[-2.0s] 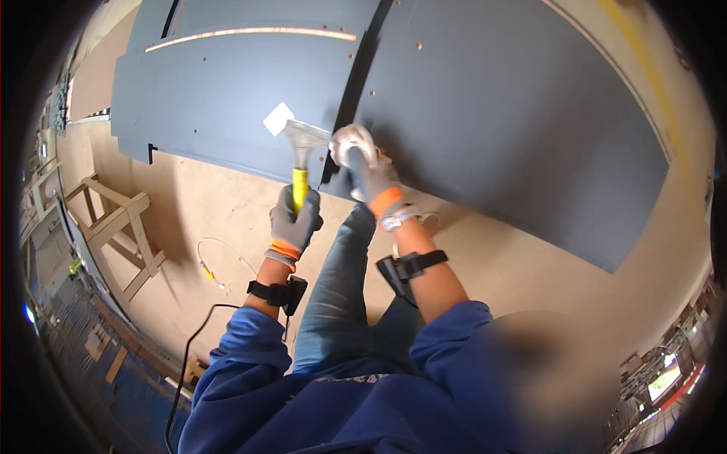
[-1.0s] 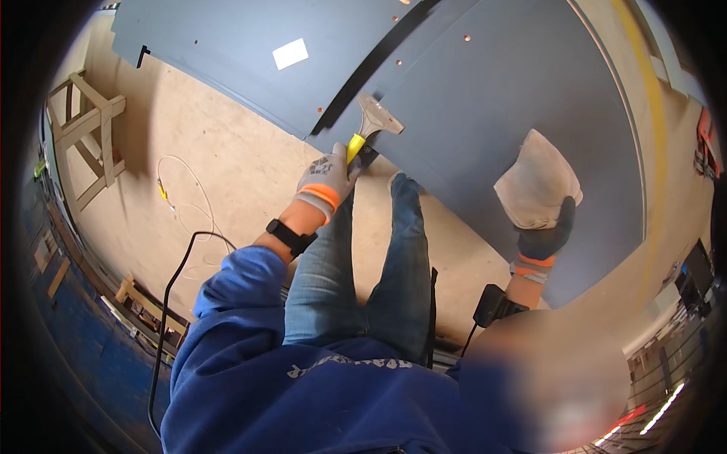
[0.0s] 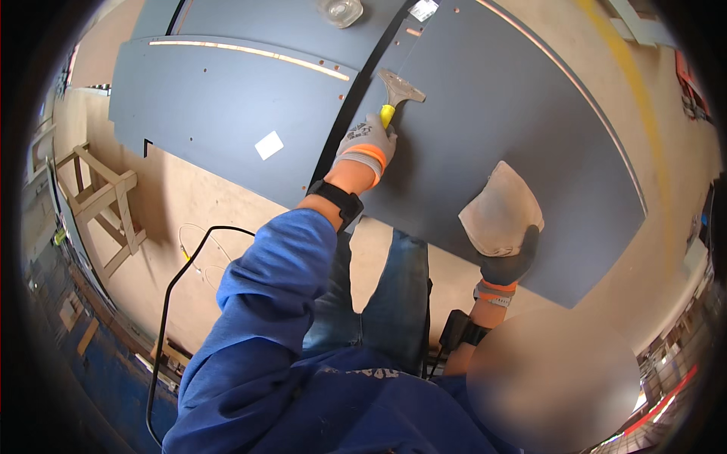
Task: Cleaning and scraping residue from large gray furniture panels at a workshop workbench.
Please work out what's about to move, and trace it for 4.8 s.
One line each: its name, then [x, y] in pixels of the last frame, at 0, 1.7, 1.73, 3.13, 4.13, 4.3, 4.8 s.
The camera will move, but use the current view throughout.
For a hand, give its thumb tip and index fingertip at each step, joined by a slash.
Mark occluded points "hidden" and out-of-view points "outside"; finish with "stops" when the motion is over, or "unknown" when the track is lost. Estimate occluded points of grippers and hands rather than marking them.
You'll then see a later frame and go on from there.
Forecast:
yellow-handled metal scraper: [392, 103] outside outside [542, 73] [624, 169] [626, 184] [644, 215]
off-white cleaning cloth: [501, 211] [489, 157] [489, 157] [541, 229] [554, 272] [548, 272] [546, 268]
left hand: [393, 135]/[374, 131] outside outside [528, 66]/[527, 53] [621, 164]/[620, 154] [624, 178]/[624, 168] [635, 218]/[636, 205]
right hand: [537, 229]/[524, 208] [504, 142]/[494, 162] [504, 142]/[495, 162] [561, 227]/[547, 218] [565, 279]/[556, 267] [559, 278]/[550, 268] [557, 273]/[545, 266]

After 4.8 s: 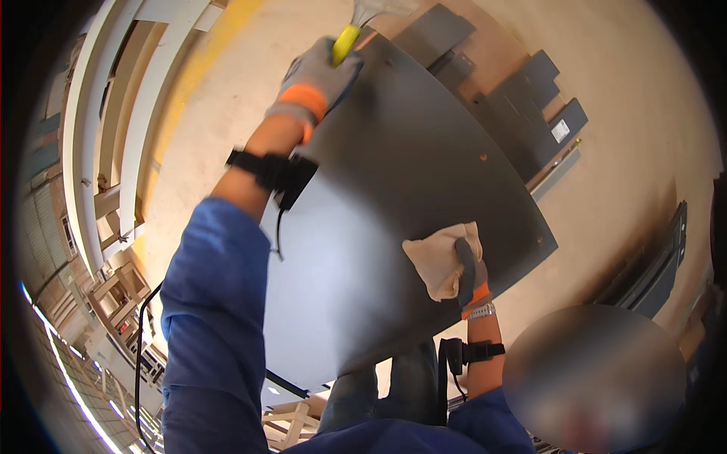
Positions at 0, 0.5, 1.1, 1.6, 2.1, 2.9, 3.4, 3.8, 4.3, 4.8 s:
yellow-handled metal scraper: [356, 25] [318, 322] [327, 402] [353, 403] [354, 407] [332, 449] [297, 440] [278, 428] [265, 406] [262, 379]
off-white cleaning cloth: [443, 260] [506, 176] [307, 337] [291, 361] [280, 358] [307, 386] [316, 388] [323, 389] [335, 391] [404, 427]
left hand: [356, 65]/[338, 55] [319, 343]/[312, 334] [341, 409]/[337, 405] [365, 403]/[370, 402] [365, 404]/[369, 402] [337, 443]/[343, 438] [301, 433]/[305, 428] [286, 421]/[289, 417] [280, 404]/[280, 402] [273, 378]/[275, 380]
right hand: [463, 242]/[453, 245] [496, 180]/[502, 171] [319, 343]/[307, 334] [297, 362]/[289, 359] [295, 361]/[279, 358] [310, 404]/[305, 393] [293, 402]/[293, 391] [282, 389]/[286, 379] [326, 397]/[341, 386] [394, 433]/[418, 427]

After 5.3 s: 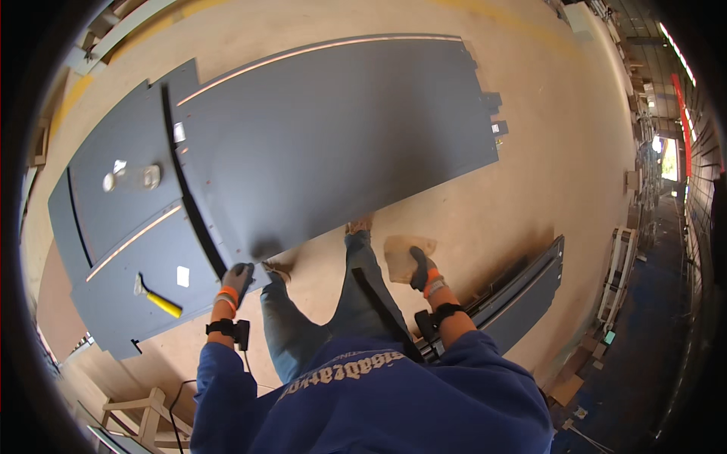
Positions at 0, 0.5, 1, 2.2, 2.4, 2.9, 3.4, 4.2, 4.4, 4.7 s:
off-white cleaning cloth: [406, 257] [408, 190] [417, 181] [426, 222] [432, 225] [413, 231] [403, 229] [437, 284] [448, 309] [445, 339]
large gray grooved panel: [335, 131] [359, 135] [359, 116] [364, 169] [395, 155] [379, 164] [356, 149] [481, 200] [511, 243] [512, 316]
left hand: [249, 266]/[250, 266] [294, 226]/[311, 229] [295, 229]/[304, 222] [324, 154]/[300, 150] [326, 116]/[304, 88] [293, 114]/[276, 101] [256, 58]/[256, 59] [549, 186]/[522, 159] [591, 250]/[582, 226] [595, 317]/[599, 300]
right hand: [415, 247]/[408, 260] [412, 200]/[413, 194] [426, 181]/[419, 187] [438, 222]/[424, 224] [441, 229]/[433, 232] [423, 231]/[409, 237] [415, 230]/[398, 234] [448, 289]/[436, 278] [456, 317]/[447, 303] [447, 345]/[450, 333]

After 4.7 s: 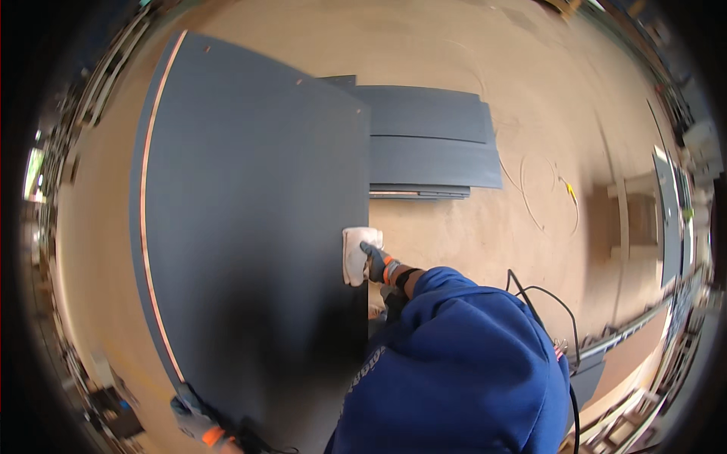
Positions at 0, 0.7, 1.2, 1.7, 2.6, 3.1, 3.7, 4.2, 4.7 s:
off-white cleaning cloth: [360, 254] [386, 219] [383, 227] [381, 228] [367, 232] [378, 228] [404, 225] stops
large gray grooved panel: [256, 244] [362, 116] [397, 139] [394, 147] [376, 160] [385, 155] [414, 149] [416, 158] [413, 157]
left hand: [181, 387]/[184, 398] [229, 56]/[214, 66] [319, 39]/[296, 43] [335, 59]/[319, 59] [325, 79]/[308, 77] [337, 76]/[320, 74] [370, 91]/[362, 71] [384, 89]/[373, 85] [380, 86]/[368, 84]
right hand: [361, 242]/[350, 253] [391, 219]/[379, 213] [390, 229]/[380, 223] [391, 230]/[379, 228] [376, 232]/[370, 235] [388, 228]/[378, 233] [412, 224]/[398, 232] stops

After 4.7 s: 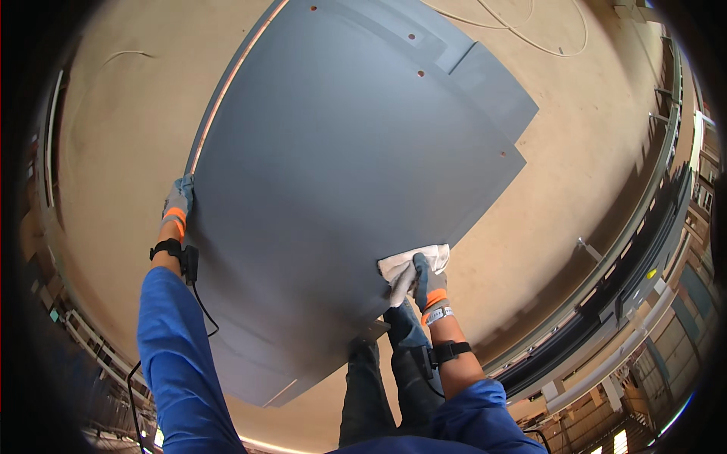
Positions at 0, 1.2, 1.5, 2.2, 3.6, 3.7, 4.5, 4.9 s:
off-white cleaning cloth: [411, 268] [436, 238] [418, 252] [426, 223] [422, 237] [425, 234] [405, 248] [393, 265]
large gray grooved panel: [324, 182] [294, 220] [287, 221] [288, 214] [289, 221] [293, 220] [304, 192] [312, 202]
left hand: [189, 174]/[184, 181] [330, 342]/[348, 336] [337, 327]/[347, 314] [331, 322]/[338, 314] [335, 335]/[337, 329] [334, 337]/[335, 331] [344, 337]/[342, 327] [326, 340]/[331, 331]
right hand: [417, 255]/[418, 269] [441, 225]/[430, 229] [421, 242]/[421, 249] [424, 222]/[425, 221] [422, 230]/[423, 236] [422, 226]/[425, 234] [414, 241]/[418, 256] [395, 261]/[396, 274]

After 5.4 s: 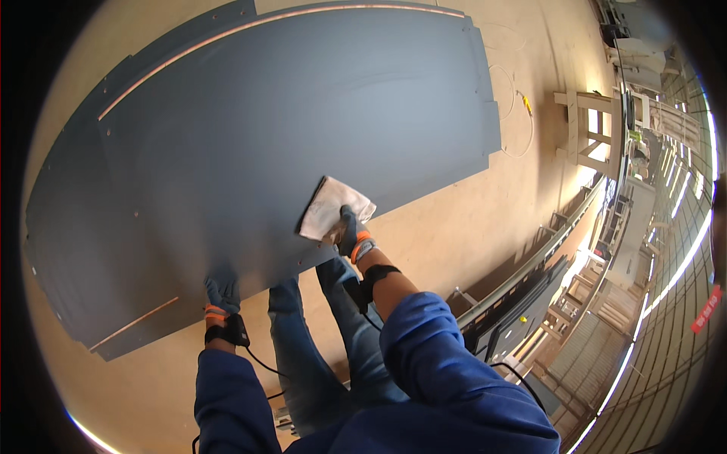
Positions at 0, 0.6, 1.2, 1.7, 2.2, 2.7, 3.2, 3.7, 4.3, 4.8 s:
off-white cleaning cloth: [334, 210] [335, 213] [330, 214] [322, 215] [327, 217] [324, 213] [335, 213] [331, 213] [344, 235] [379, 254]
large gray grooved panel: [295, 125] [295, 124] [295, 128] [292, 130] [293, 131] [287, 129] [302, 131] [284, 121] [271, 124] [295, 108]
left hand: [208, 276]/[219, 269] [206, 282]/[215, 272] [206, 282]/[214, 272] [203, 281]/[208, 272] [202, 284]/[212, 273] [199, 289]/[208, 274] [206, 281]/[218, 269] [207, 288]/[217, 278] [219, 267]/[232, 268] [181, 342]/[187, 349]
right hand: [346, 204]/[332, 220] [343, 209]/[331, 221] [338, 209]/[328, 225] [331, 209]/[317, 224] [338, 210]/[327, 224] [335, 207]/[323, 224] [343, 210]/[331, 230] [340, 208]/[334, 226] [345, 232]/[356, 236] [380, 252]/[384, 249]

